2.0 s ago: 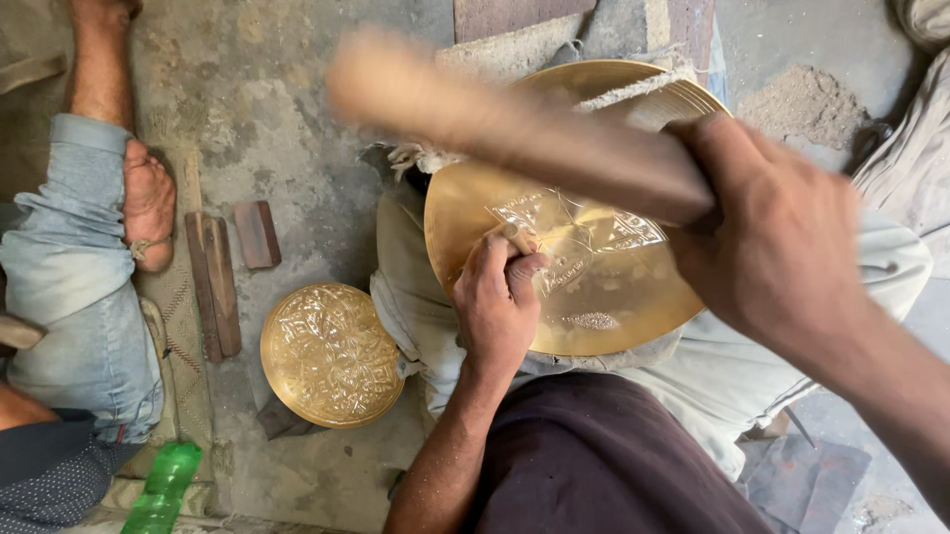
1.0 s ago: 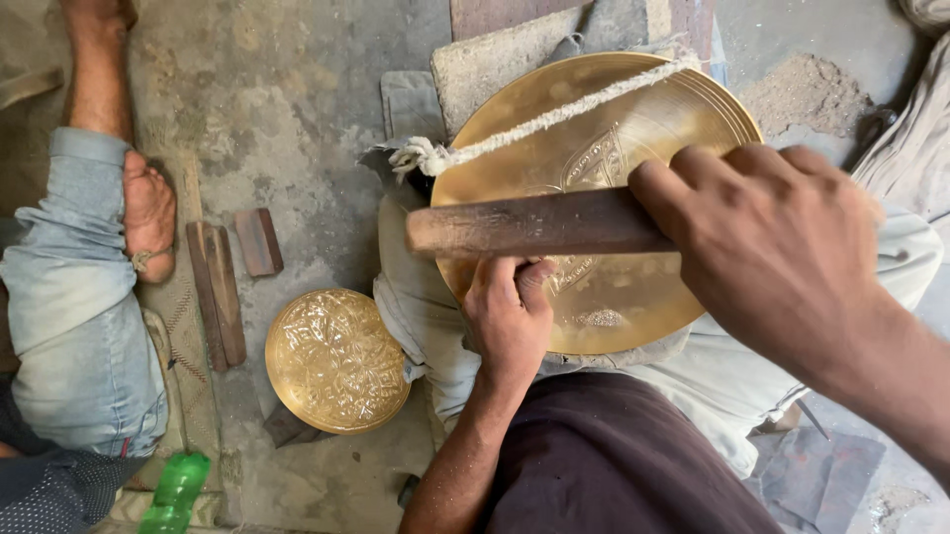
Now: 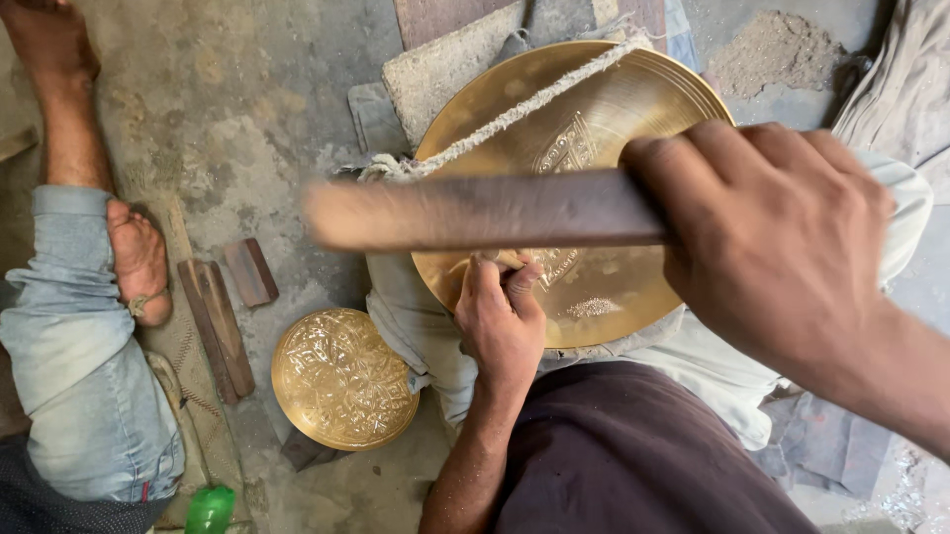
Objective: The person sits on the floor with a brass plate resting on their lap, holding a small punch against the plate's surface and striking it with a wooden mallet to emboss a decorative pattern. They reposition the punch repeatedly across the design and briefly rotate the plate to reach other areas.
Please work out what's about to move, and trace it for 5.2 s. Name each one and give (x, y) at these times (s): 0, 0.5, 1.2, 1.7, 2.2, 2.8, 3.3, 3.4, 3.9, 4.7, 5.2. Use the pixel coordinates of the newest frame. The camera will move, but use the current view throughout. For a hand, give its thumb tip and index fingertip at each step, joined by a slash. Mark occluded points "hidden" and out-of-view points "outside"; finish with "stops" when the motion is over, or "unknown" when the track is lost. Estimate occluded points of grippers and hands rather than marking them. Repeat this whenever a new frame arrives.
wooden stick mallet: (572, 209) (632, 227) (543, 210) (638, 239) (651, 255) (826, 275) (858, 204) (779, 195) (740, 211) (691, 233) (724, 190)
small engraving punch: (509, 261) (511, 262) (514, 264) hidden hidden (592, 210) (619, 206) (613, 211) (607, 215) (598, 224) (596, 219)
left hand: (535, 258)/(516, 267) (537, 263)/(519, 262) (545, 266)/(523, 270) (545, 270)/(521, 264) (547, 270)/(523, 261) (596, 229)/(591, 186) (597, 228)/(621, 195) (591, 231)/(617, 206) (596, 228)/(613, 206) (597, 232)/(606, 219) (588, 233)/(592, 222)
right hand: (677, 200)/(661, 168) (672, 206)/(669, 188) (666, 217)/(649, 168) (689, 208)/(681, 199) (730, 256)/(715, 237) (750, 346)/(765, 334) (756, 291)/(807, 267) (718, 280)/(789, 264) (746, 288)/(808, 241) (721, 285)/(754, 248) (724, 270)/(785, 235)

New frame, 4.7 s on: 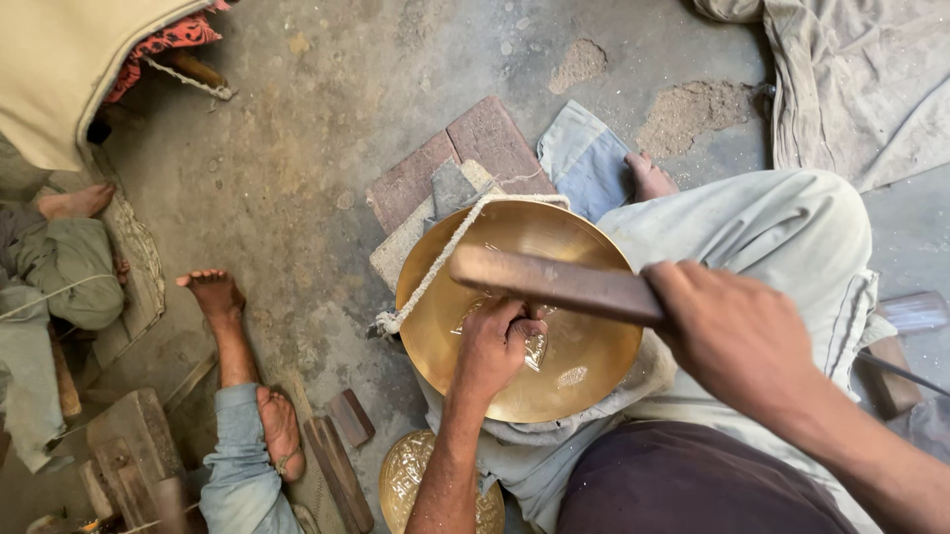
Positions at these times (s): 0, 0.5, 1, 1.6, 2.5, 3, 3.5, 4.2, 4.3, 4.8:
wooden stick mallet: (601, 294) (599, 258) (620, 220) (605, 224) (685, 222) (506, 273) (502, 258) (447, 249) (483, 271) (487, 269)
small engraving punch: (533, 310) (533, 306) (533, 306) (535, 309) (468, 321) (481, 331) stops
left hand: (537, 316)/(535, 305) (532, 318)/(530, 309) (526, 323)/(526, 303) (529, 330)/(528, 303) (490, 321)/(475, 316) (495, 324)/(487, 330) (495, 325)/(486, 329) (494, 327)/(486, 335) stops
right hand: (646, 325)/(654, 289) (626, 315)/(662, 273) (623, 292)/(667, 255) (580, 317)/(618, 274) (645, 298)/(679, 249) (542, 253)/(492, 238) (525, 238)/(501, 232) (511, 244)/(453, 224) (521, 249)/(465, 238) (529, 249)/(481, 238)

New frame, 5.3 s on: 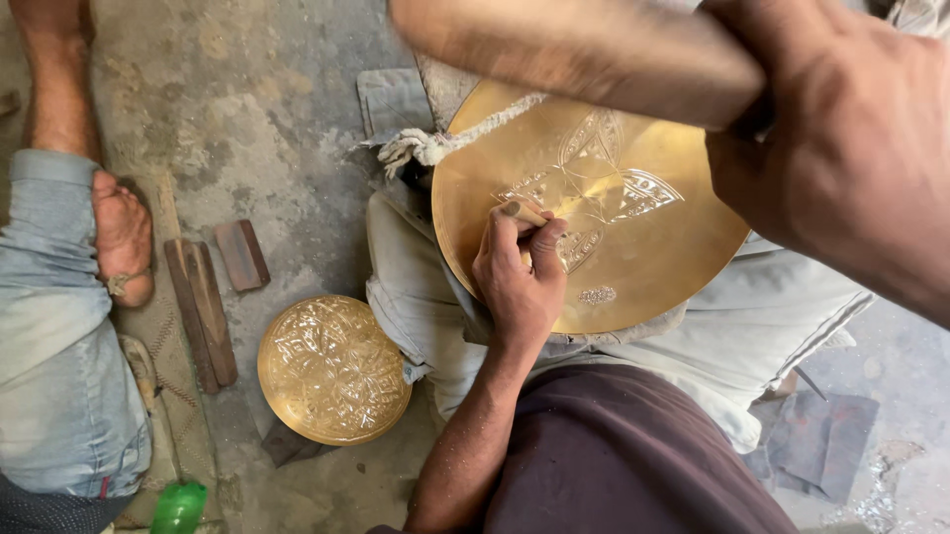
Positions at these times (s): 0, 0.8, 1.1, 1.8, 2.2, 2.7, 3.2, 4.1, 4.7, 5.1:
large brass plate with four-petal design: (597, 178) (597, 178) (597, 178) (597, 178) (597, 178) (597, 178) (597, 178) (599, 203) (567, 207) (570, 204)
wooden stick mallet: (623, 59) (624, 78) (620, 83) (658, 151) (694, 172) (903, 184) (790, 284) (687, 347) stops
small engraving punch: (525, 215) (530, 219) (532, 219) (545, 228) (495, 237) (426, 248) (379, 275) (449, 109) (443, 105) (504, 62)
white knotted rope: (508, 114) (508, 114) (508, 114) (508, 114) (508, 114) (508, 114) (508, 114) (551, 147) (529, 98) (515, 67)
left hand: (559, 217)/(539, 225) (564, 222)/(544, 229) (565, 222)/(543, 229) (574, 229)/(554, 234) (577, 234)/(554, 240) (463, 241)/(436, 237) (411, 278)/(391, 266) (463, 124)/(446, 94) (455, 130)/(449, 83) (504, 95)/(513, 39)
right hand: (732, 106)/(701, 31) (739, 102)/(710, 59) (739, 108)/(715, 56) (757, 152)/(715, 96) (760, 158)/(734, 102) (831, 249)/(893, 221) (753, 301)/(788, 286) (685, 287)/(716, 256) (673, 67)/(684, 8) outside

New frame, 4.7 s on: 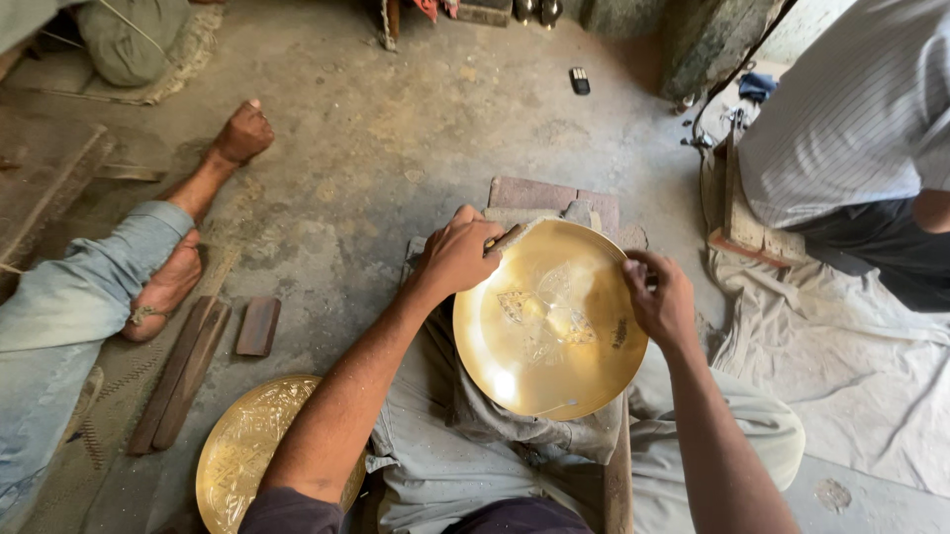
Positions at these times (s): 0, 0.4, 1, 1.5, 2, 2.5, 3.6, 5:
wooden stick mallet: (617, 478) (617, 478) (617, 478) (655, 437) (693, 321) (624, 274) (656, 287) (700, 343)
small engraving punch: (503, 239) (535, 233) (484, 264) (503, 296) (552, 315) (547, 317) (565, 330) (573, 342)
white knotted rope: (554, 230) (551, 225) (548, 260) stops
left hand: (506, 251)/(508, 231) (532, 246)/(541, 226) (499, 275)/(493, 261) (524, 308)/(512, 298) (562, 326)/(555, 309) (562, 329)/(548, 328) (565, 343)/(564, 332) (563, 354)/(569, 341)
right hand: (612, 244)/(617, 228) (566, 178)/(568, 209) (660, 327)/(662, 332) (638, 410)/(642, 423) (678, 368)/(708, 341) (671, 295)/(657, 274) (672, 334)/(667, 310) (671, 391)/(686, 364)

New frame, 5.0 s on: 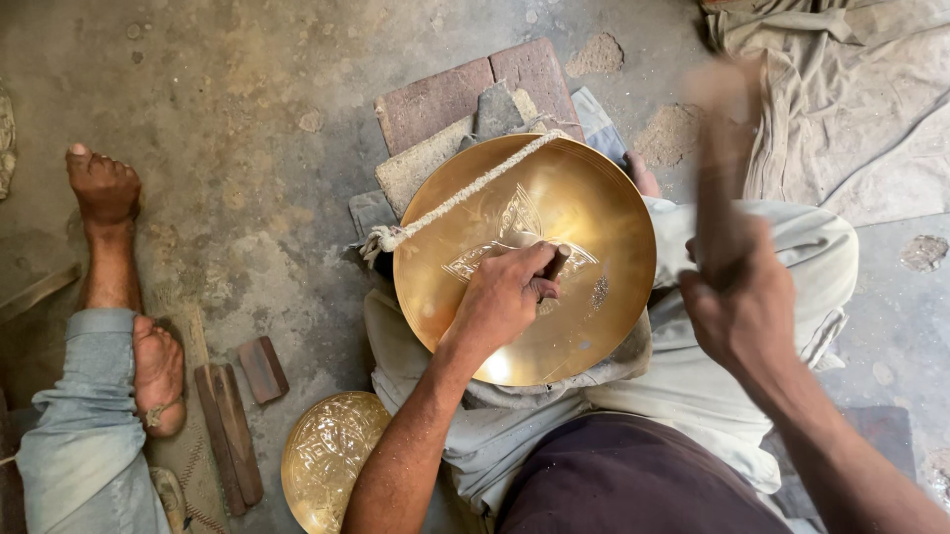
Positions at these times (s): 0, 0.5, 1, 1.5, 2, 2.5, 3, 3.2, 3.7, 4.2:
wooden stick mallet: (721, 193) (761, 197) (678, 245) (674, 278) (738, 233) (759, 252) (679, 267) (663, 289) (701, 278) (729, 234)
small engraving punch: (557, 263) (557, 268) (557, 276) (557, 282) (560, 284) (558, 285) (552, 288) stops
left hand: (550, 282)/(551, 265) (556, 288)/(552, 267) (552, 289)/(553, 272) (559, 297)/(552, 279) (555, 298)/(554, 282) (555, 307)/(551, 281) (545, 304)/(551, 283) (550, 307)/(547, 285) (545, 308)/(548, 289) (539, 307)/(546, 284)
right hand: (700, 270)/(710, 229) (695, 272)/(722, 239) (695, 278)/(709, 243) (714, 289)/(718, 262) (711, 296)/(716, 266) (715, 294)/(736, 266) (708, 298)/(720, 268) (703, 307)/(705, 277) (693, 314)/(691, 281) (701, 314)/(722, 280)

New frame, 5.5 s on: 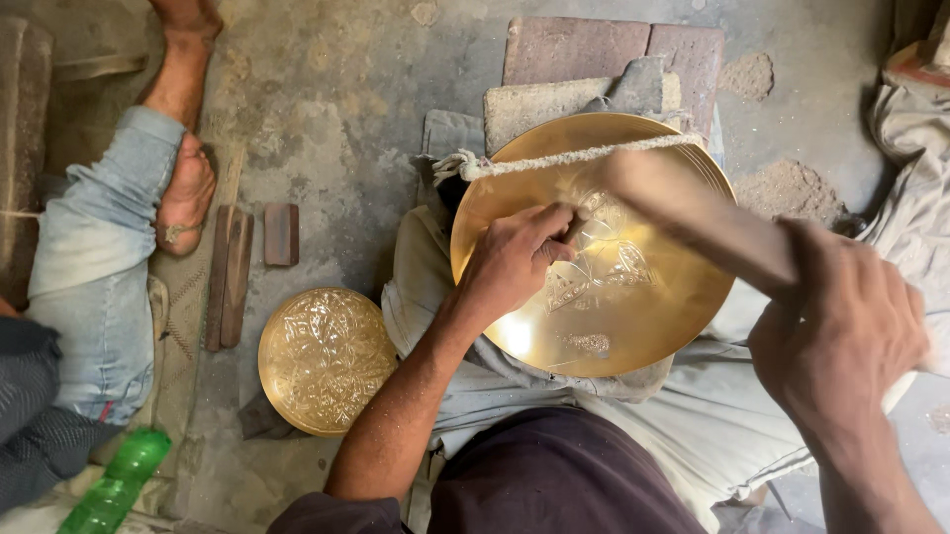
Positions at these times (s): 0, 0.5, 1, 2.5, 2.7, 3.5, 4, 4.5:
wooden stick mallet: (742, 245) (728, 227) (710, 232) (692, 173) (679, 208) (675, 174) (715, 168) (631, 171)
small engraving punch: (574, 225) (577, 220) (565, 228) (542, 238) (541, 252) (536, 253) (532, 261) (529, 265)
left hand: (561, 241)/(577, 220) (569, 241)/(570, 218) (558, 243)/(563, 216) (553, 254)/(542, 232) (550, 255)/(538, 242) (548, 265)/(534, 262) (546, 270)/(531, 270) (544, 276)/(531, 274)
right hand: (783, 274)/(792, 224) (787, 250)/(766, 198) (771, 250)/(775, 200) (758, 207)/(719, 172) (758, 202)/(732, 163) (738, 214)/(724, 173) (718, 198)/(685, 142) (699, 206)/(676, 159)

